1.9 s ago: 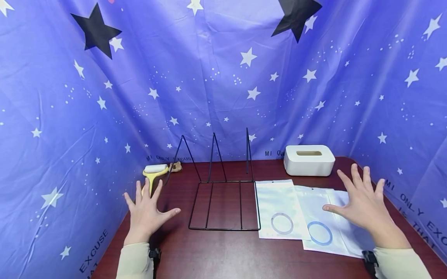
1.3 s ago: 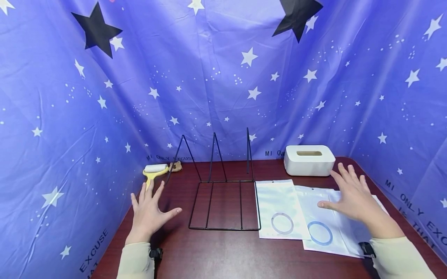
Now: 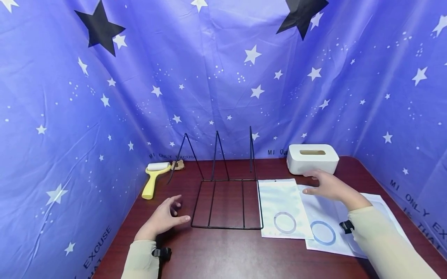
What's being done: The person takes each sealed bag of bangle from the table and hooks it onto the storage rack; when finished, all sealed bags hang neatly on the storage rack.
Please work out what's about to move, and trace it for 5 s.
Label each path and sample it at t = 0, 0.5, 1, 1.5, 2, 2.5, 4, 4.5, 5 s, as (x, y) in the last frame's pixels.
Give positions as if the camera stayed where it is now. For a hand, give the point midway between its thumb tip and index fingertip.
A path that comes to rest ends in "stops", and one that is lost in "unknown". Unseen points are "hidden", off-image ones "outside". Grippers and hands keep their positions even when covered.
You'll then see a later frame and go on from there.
sealed bag with pinkish bangle: (284, 208) (284, 208) (284, 208) (284, 207) (283, 207) (288, 203) (300, 182) (311, 180) (315, 178)
left hand: (187, 207) (193, 218) (194, 221) stops
right hand: (307, 184) (302, 183) (298, 183) (297, 181) (299, 181) (310, 179) (329, 164) (344, 156) (352, 155)

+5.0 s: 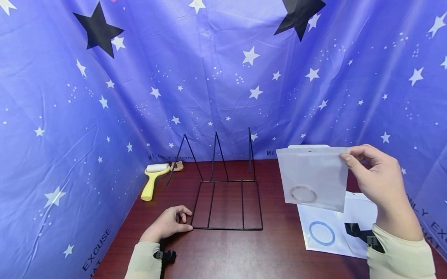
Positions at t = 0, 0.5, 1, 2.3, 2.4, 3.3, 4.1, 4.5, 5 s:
sealed bag with pinkish bangle: (313, 178) (311, 180) (302, 189) (272, 190) (271, 191) (251, 198) (241, 202) (239, 204) (232, 207)
left hand: (194, 224) (194, 224) (194, 223) (195, 216) (196, 215) (224, 219) (223, 224) (221, 226) (213, 225)
right hand: (350, 155) (352, 155) (343, 159) (306, 166) (304, 166) (280, 173) (272, 179) (272, 184) (265, 191)

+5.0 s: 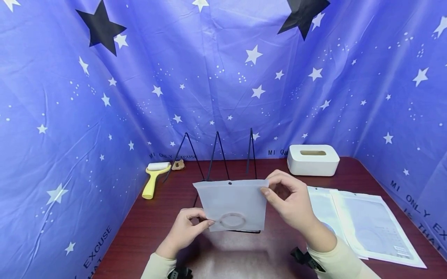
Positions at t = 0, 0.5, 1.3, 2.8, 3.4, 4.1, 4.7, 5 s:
sealed bag with pinkish bangle: (233, 206) (221, 207) (199, 205) (178, 202) (171, 203) (172, 201) (174, 193) (176, 187)
left hand: (215, 224) (203, 224) (184, 220) (164, 214) (158, 215) (158, 216) (160, 208) (161, 203)
right hand: (268, 191) (251, 200) (227, 199) (203, 195) (195, 194) (195, 193) (198, 183) (200, 177)

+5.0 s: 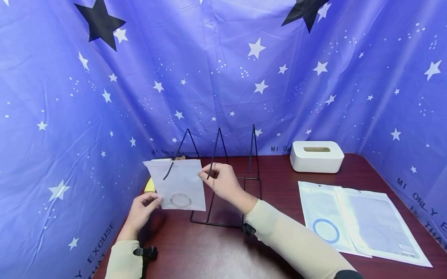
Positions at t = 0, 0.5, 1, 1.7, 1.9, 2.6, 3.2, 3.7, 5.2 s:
sealed bag with pinkish bangle: (177, 184) (183, 173) (186, 165) (189, 158) stops
left hand: (163, 200) (168, 189) (172, 181) (176, 175) (177, 174) (177, 174) (174, 176) (175, 183) (196, 202)
right hand: (201, 175) (205, 163) (207, 154) (210, 146) (209, 147) (211, 150) (219, 155) (236, 163) (317, 158)

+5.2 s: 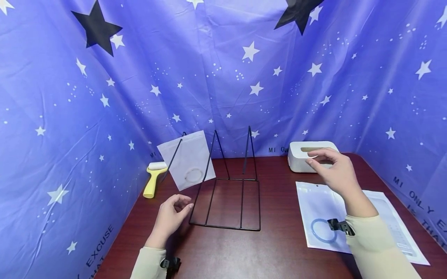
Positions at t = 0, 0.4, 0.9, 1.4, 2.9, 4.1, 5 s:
left hand: (193, 204) (193, 209) (190, 213) (189, 217) (192, 219) stops
right hand: (313, 158) (324, 160) (328, 170) (330, 176) (327, 189) (328, 188) (325, 190)

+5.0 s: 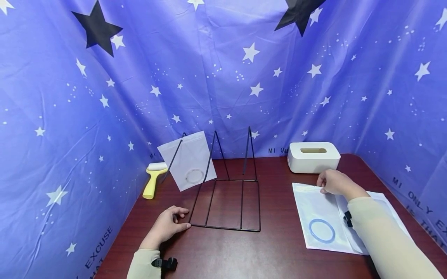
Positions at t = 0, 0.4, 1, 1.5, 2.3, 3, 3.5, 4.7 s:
sealed bag with blue bangle: (322, 217) (317, 213) (314, 211) (315, 209) (317, 209) (319, 208) (319, 203) (316, 192)
right hand: (325, 191) (320, 188) (317, 183) (323, 180) (328, 181) (334, 180) (335, 171) (337, 169)

